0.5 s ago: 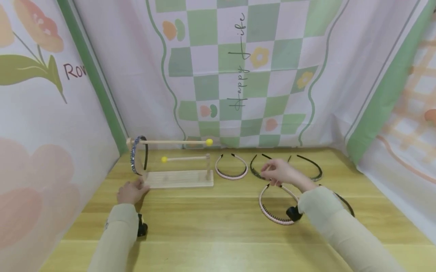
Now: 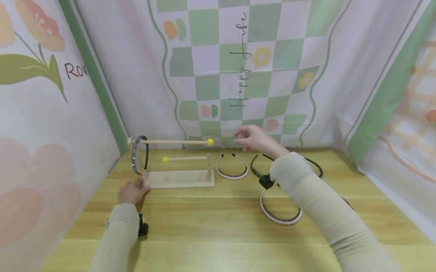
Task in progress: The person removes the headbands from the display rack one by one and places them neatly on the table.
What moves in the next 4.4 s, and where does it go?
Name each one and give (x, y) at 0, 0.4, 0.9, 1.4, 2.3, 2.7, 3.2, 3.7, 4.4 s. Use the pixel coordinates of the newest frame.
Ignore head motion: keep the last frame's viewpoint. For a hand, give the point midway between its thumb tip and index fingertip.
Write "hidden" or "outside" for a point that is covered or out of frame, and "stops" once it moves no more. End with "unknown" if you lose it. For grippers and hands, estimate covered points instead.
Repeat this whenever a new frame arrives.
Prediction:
blue beaded toothed headband: (139, 155) (139, 155) (139, 155) (139, 155) (139, 155) (138, 155) (139, 159) (151, 146) (174, 132)
right hand: (243, 140) (215, 127) (182, 122) (156, 134) (143, 149) (141, 151) (144, 149) (155, 139) (183, 125)

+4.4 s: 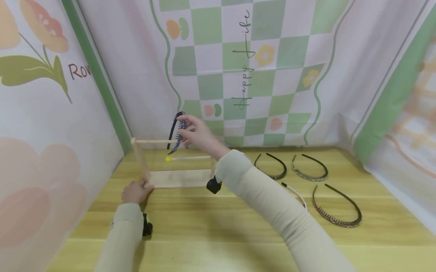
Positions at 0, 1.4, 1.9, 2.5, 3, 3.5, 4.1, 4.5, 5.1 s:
blue beaded toothed headband: (177, 131) (229, 129) (238, 140) (246, 176) (250, 188) (243, 203) (242, 204) (239, 203) (239, 203)
right hand: (187, 125) (244, 127) (249, 139) (255, 174) (265, 190) (260, 214) (249, 220) (242, 217) (242, 215)

